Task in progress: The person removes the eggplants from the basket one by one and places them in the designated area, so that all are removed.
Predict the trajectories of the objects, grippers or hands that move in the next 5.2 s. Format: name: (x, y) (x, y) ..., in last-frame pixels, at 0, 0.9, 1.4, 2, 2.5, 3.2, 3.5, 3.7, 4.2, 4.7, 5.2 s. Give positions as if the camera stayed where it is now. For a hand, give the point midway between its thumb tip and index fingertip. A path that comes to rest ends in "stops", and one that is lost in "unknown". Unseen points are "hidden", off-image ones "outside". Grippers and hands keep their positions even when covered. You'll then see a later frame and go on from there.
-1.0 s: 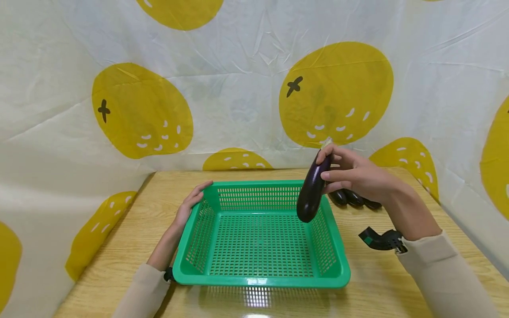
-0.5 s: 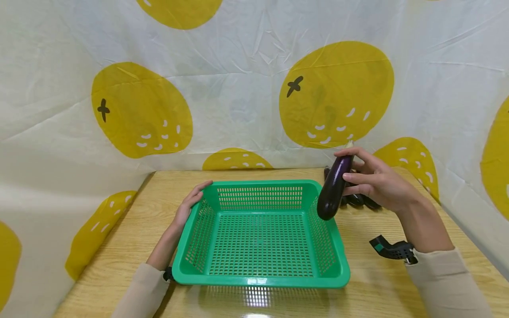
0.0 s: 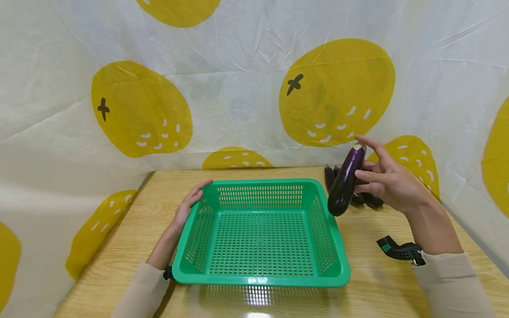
dark purple eggplant: (346, 182) (358, 192) (361, 199) (361, 206) (361, 211) (364, 224) (365, 228) (366, 231) (368, 234) stops
right hand: (364, 155) (372, 167) (373, 174) (369, 180) (366, 187) (363, 201) (363, 205) (363, 207) (363, 210) stops

